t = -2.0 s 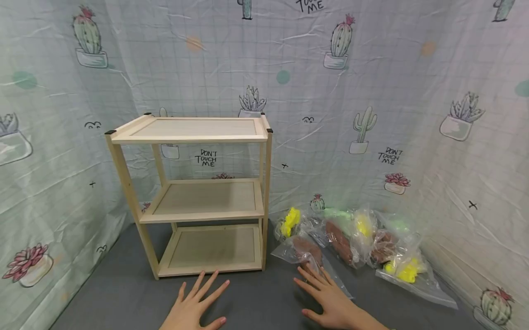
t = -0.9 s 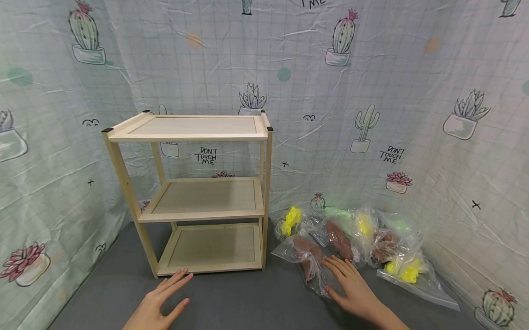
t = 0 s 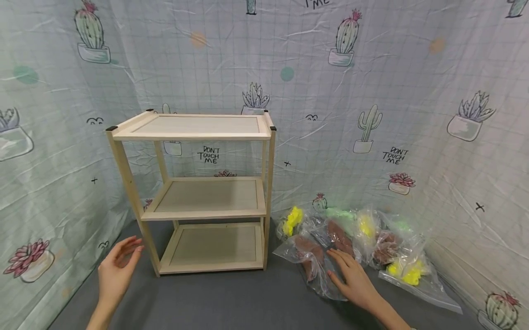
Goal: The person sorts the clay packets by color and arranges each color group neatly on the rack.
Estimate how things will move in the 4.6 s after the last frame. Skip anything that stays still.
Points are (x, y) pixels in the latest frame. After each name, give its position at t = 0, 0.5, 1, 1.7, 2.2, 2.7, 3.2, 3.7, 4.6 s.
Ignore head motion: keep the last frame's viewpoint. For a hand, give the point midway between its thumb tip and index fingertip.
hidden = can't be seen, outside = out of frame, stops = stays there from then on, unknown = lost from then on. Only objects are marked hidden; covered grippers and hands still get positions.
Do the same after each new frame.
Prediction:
brown clay in clear bag: (310, 254) (310, 254) (310, 254) (308, 254) (307, 253) (306, 254) (306, 254) (311, 252) (329, 180)
left hand: (136, 244) (135, 236) (141, 233) stops
right hand: (325, 263) (321, 260) (314, 258) (301, 264) (299, 270) (299, 271) (301, 270) (306, 263) (330, 189)

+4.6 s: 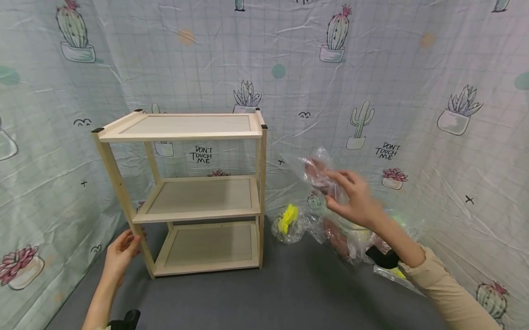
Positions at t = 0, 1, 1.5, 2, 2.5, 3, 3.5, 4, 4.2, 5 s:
brown clay in clear bag: (322, 178) (245, 104) (226, 112) (227, 118) (229, 118) (222, 119) (193, 120) (164, 121) (155, 121) (155, 122)
right hand: (324, 187) (250, 112) (224, 120) (227, 133) (234, 142) (224, 144) (192, 144) (154, 148) (142, 148) (178, 158)

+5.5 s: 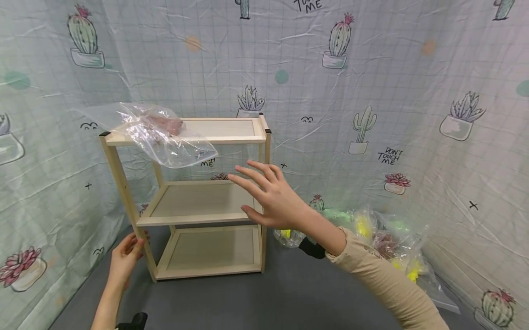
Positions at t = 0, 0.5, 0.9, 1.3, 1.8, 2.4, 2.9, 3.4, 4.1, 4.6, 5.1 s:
brown clay in clear bag: (331, 238) (331, 238) (331, 238) (331, 238) (331, 238) (327, 236) (327, 238) (327, 239) (322, 241) (320, 242) (316, 242)
right hand: (234, 194) (289, 222) (318, 234) (337, 237) (339, 239) (334, 246) (338, 255) (343, 257) (333, 263) (330, 263) (323, 258)

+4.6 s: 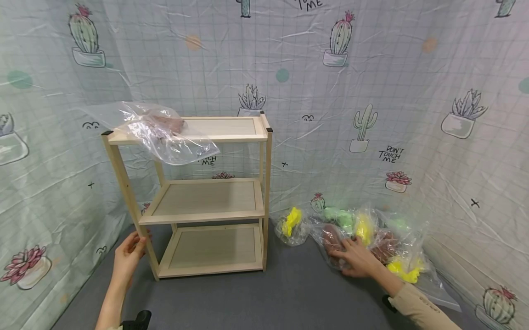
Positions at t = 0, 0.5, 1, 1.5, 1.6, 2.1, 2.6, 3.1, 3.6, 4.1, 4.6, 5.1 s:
brown clay in clear bag: (333, 243) (331, 243) (331, 242) (328, 233) (327, 230) (325, 208) (326, 163) (313, 123) (265, 102) (244, 121) (242, 122) (234, 124)
right hand: (333, 262) (326, 257) (330, 252) (331, 240) (331, 237) (332, 216) (334, 173) (319, 135) (276, 116) (241, 123) (252, 134) (238, 122)

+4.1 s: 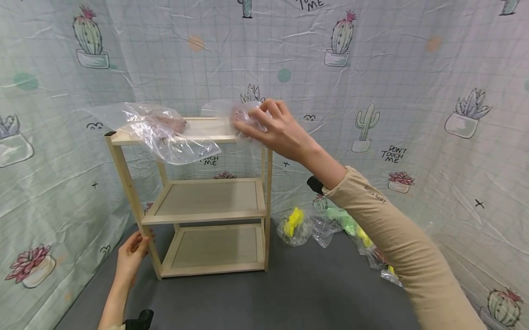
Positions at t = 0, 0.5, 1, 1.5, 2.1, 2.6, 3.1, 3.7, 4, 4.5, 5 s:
brown clay in clear bag: (245, 121) (245, 121) (236, 123) (217, 125) (203, 123) stops
right hand: (242, 123) (253, 134) (239, 122) (218, 125) (197, 140) (198, 139) (236, 145) (295, 205) (320, 220) (370, 239) (396, 245)

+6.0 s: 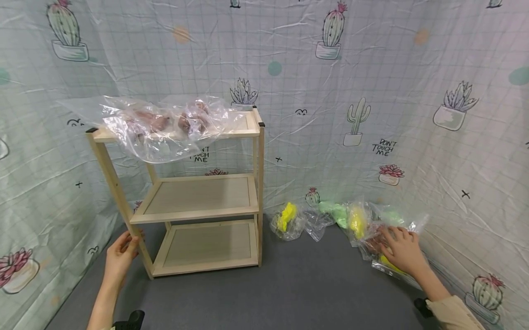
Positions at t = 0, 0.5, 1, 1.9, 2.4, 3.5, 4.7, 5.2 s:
brown clay in clear bag: (378, 241) (377, 241) (378, 242) (380, 243) (379, 244) (382, 247) (359, 223) (339, 203)
right hand: (379, 239) (372, 247) (370, 248) (372, 244) (372, 246) (376, 248) (357, 232) (340, 212)

